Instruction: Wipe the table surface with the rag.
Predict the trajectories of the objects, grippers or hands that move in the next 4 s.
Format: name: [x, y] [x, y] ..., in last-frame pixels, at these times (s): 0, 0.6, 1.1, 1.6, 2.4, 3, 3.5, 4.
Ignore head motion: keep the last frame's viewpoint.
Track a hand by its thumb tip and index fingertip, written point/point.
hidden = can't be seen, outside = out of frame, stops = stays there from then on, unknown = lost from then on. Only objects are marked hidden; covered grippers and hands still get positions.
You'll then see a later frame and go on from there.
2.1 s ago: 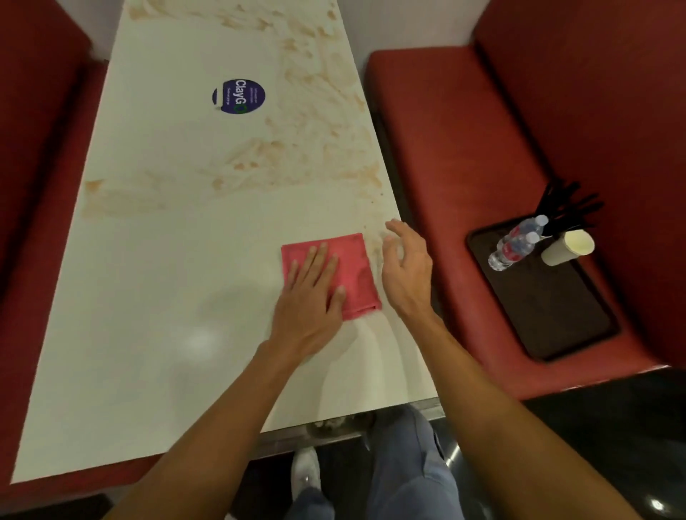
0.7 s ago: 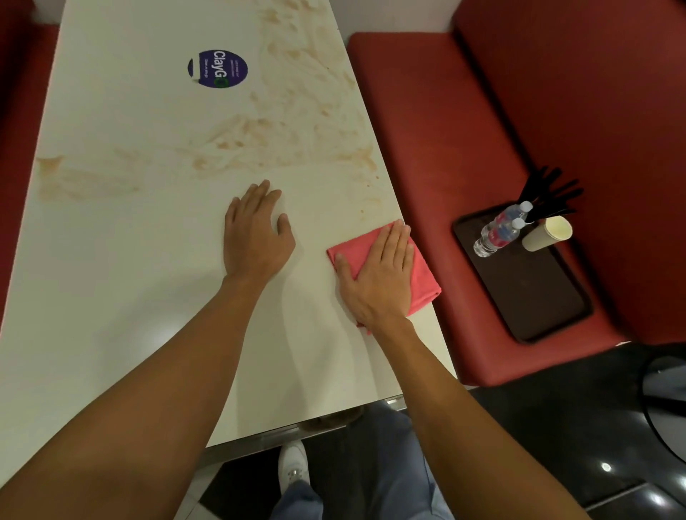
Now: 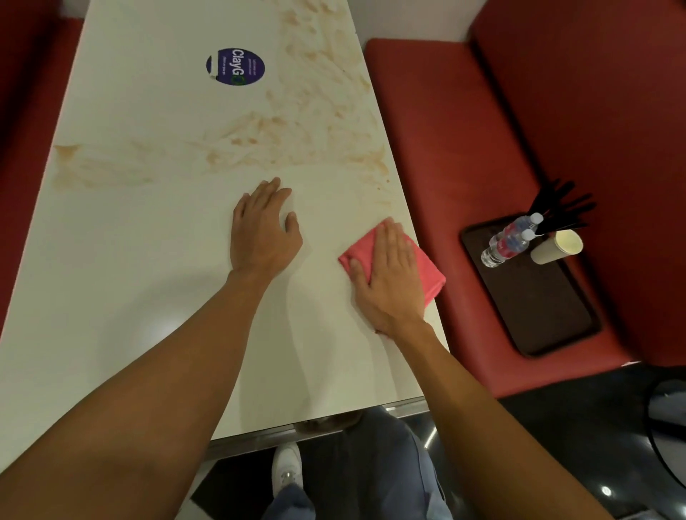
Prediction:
pink folded rag: [391, 273] [384, 236] [373, 228] [377, 234] [379, 196] [363, 201] [378, 203] [374, 171]
left hand: [286, 216]/[283, 190] [286, 216]/[283, 190] [287, 215]/[283, 190] [287, 216]/[284, 191] [287, 191]/[272, 166] [282, 191]/[271, 166] [284, 192]/[272, 164] [286, 186]/[274, 159]
right hand: [357, 259]/[386, 226] [349, 218]/[382, 195] [338, 224]/[356, 191] [345, 236]/[356, 199] [353, 181]/[387, 160] [328, 200]/[340, 167] [344, 203]/[355, 168] [353, 160]/[375, 136]

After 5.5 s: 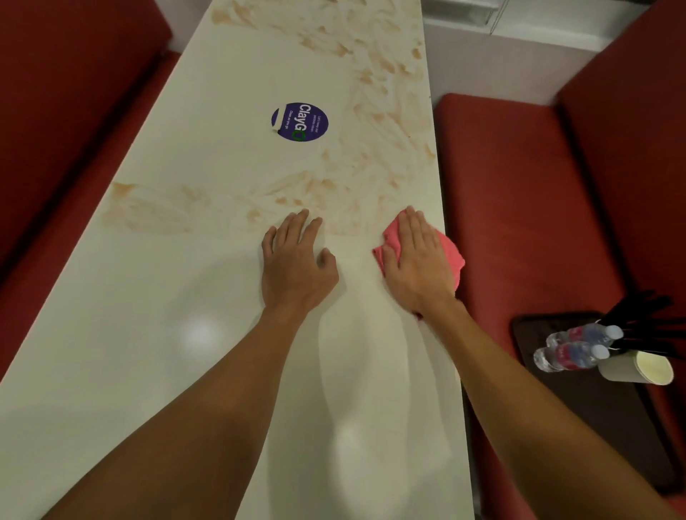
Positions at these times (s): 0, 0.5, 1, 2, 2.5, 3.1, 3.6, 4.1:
pink folded rag: [419, 257] [414, 255] [403, 258] [416, 210] [413, 220] [412, 210] [397, 213] [396, 240]
left hand: [321, 252]/[315, 219] [315, 253]/[313, 219] [312, 253]/[311, 218] [316, 250]/[314, 217] [316, 250]/[314, 217] [316, 249]/[313, 216] [315, 250]/[312, 217] [304, 249]/[301, 220]
right hand: [388, 244]/[408, 213] [386, 237]/[416, 212] [366, 253]/[379, 218] [392, 196]/[409, 172] [381, 217]/[386, 186] [380, 196]/[395, 169] [361, 206]/[367, 176] [360, 241]/[364, 206]

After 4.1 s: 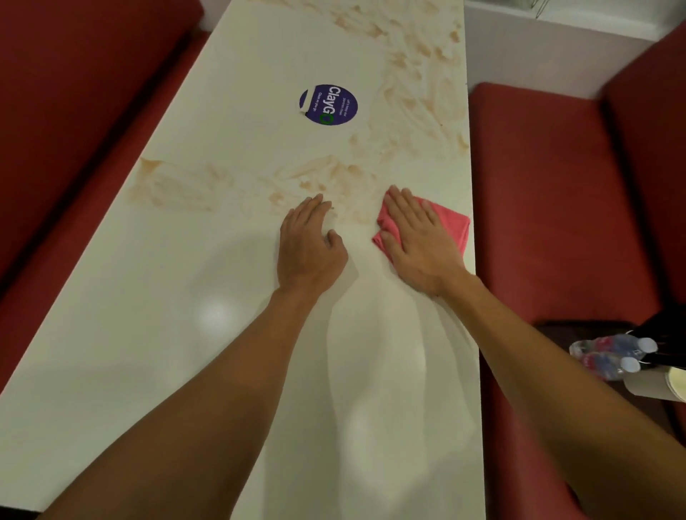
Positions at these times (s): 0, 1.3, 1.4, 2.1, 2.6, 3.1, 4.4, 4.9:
pink folded rag: [422, 232] [389, 245] [410, 249] [389, 211] [410, 211] [408, 193] [381, 228] [355, 228]
left hand: [326, 235]/[325, 205] [276, 212]/[272, 185] [277, 212]/[273, 186] [276, 212]/[273, 185] [276, 212]/[273, 184] [277, 211]/[273, 184] [269, 216]/[273, 188] [238, 210]/[245, 183]
right hand: [384, 230]/[391, 194] [350, 240]/[370, 202] [371, 238]/[392, 204] [350, 204]/[367, 171] [374, 205]/[382, 174] [372, 184]/[382, 155] [339, 208]/[372, 180] [313, 215]/[346, 186]

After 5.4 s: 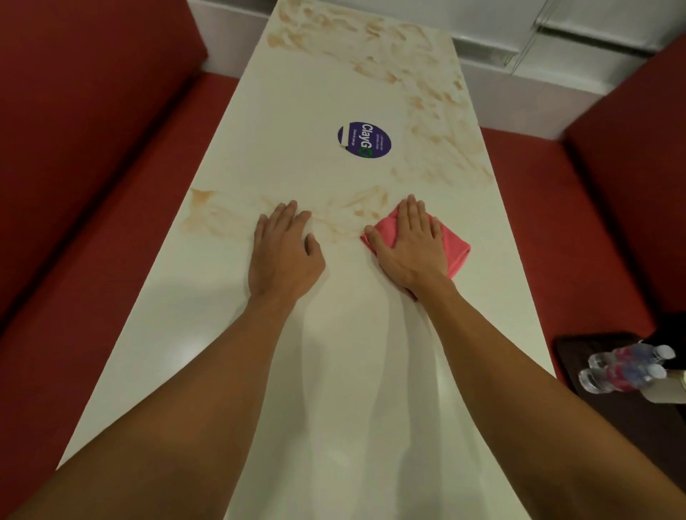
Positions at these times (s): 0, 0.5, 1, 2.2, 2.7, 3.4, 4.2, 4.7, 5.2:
pink folded rag: [416, 244] [403, 241] [421, 236] [411, 243] [387, 249] [382, 243] [375, 228] [360, 226] [340, 229]
left hand: [307, 237]/[303, 210] [307, 237]/[304, 209] [307, 237]/[305, 212] [308, 237]/[306, 210] [252, 229]/[258, 205] [247, 225]/[249, 200] [248, 226]/[253, 204] stops
right hand: [371, 228]/[406, 201] [364, 239]/[376, 203] [385, 229]/[390, 198] [374, 235]/[385, 204] [349, 224]/[379, 203] [344, 221]/[370, 197] [336, 214]/[352, 186] [320, 215]/[338, 186] [297, 221]/[313, 189]

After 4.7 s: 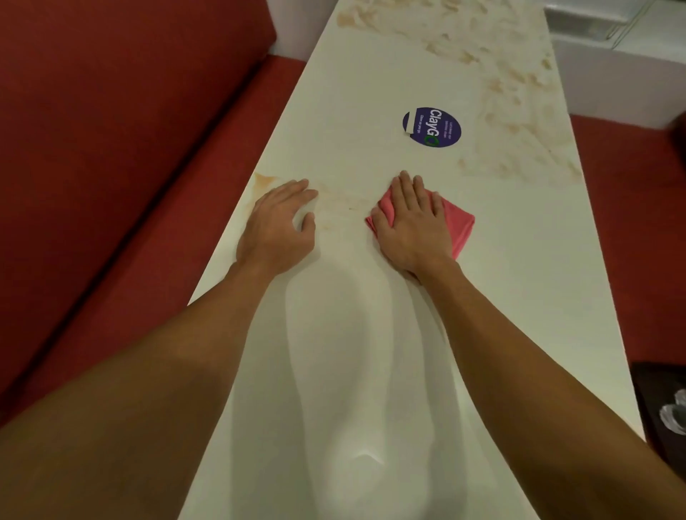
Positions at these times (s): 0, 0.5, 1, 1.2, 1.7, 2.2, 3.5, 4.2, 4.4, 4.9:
pink folded rag: [420, 222] [398, 224] [377, 244] [401, 232] [385, 217] [375, 220] [363, 252] [280, 267] [277, 256] [267, 251]
left hand: [307, 214]/[313, 190] [307, 215]/[313, 192] [303, 215]/[310, 190] [296, 216]/[303, 192] [293, 216]/[303, 192] [288, 216]/[304, 194] [390, 238]/[358, 214] [296, 263]/[271, 219] [301, 240]/[269, 208] [292, 245]/[269, 206]
right hand: [379, 207]/[400, 177] [354, 212]/[374, 179] [335, 239]/[349, 202] [363, 208]/[392, 182] [343, 195]/[373, 169] [331, 206]/[352, 175] [456, 248]/[455, 227] [384, 216]/[394, 194] [382, 215]/[394, 190] [379, 212]/[391, 185]

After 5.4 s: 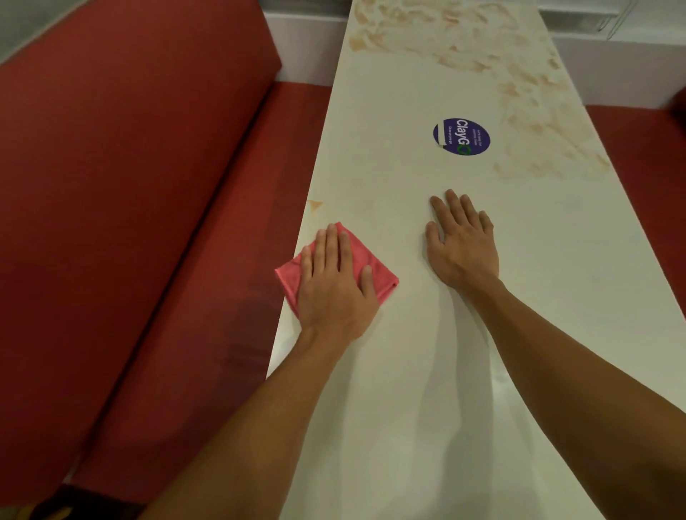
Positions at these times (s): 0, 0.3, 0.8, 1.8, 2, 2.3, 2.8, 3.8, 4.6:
pink folded rag: [336, 277] [344, 235] [360, 228] [330, 226] [326, 263] [328, 221] [364, 293] [465, 232] [526, 271]
left hand: [361, 267]/[335, 233] [370, 229]/[348, 199] [385, 221]/[369, 191] [353, 215]/[323, 189] [350, 255]/[321, 224] [347, 211]/[320, 182] [400, 289]/[375, 247] [503, 225]/[471, 194] [566, 280]/[553, 236]
right hand: [434, 223]/[439, 196] [436, 224]/[439, 197] [435, 223]/[439, 196] [436, 224]/[439, 197] [435, 223]/[440, 196] [435, 223]/[438, 196] [482, 241]/[485, 216] [588, 253]/[579, 228] [589, 248]/[578, 224]

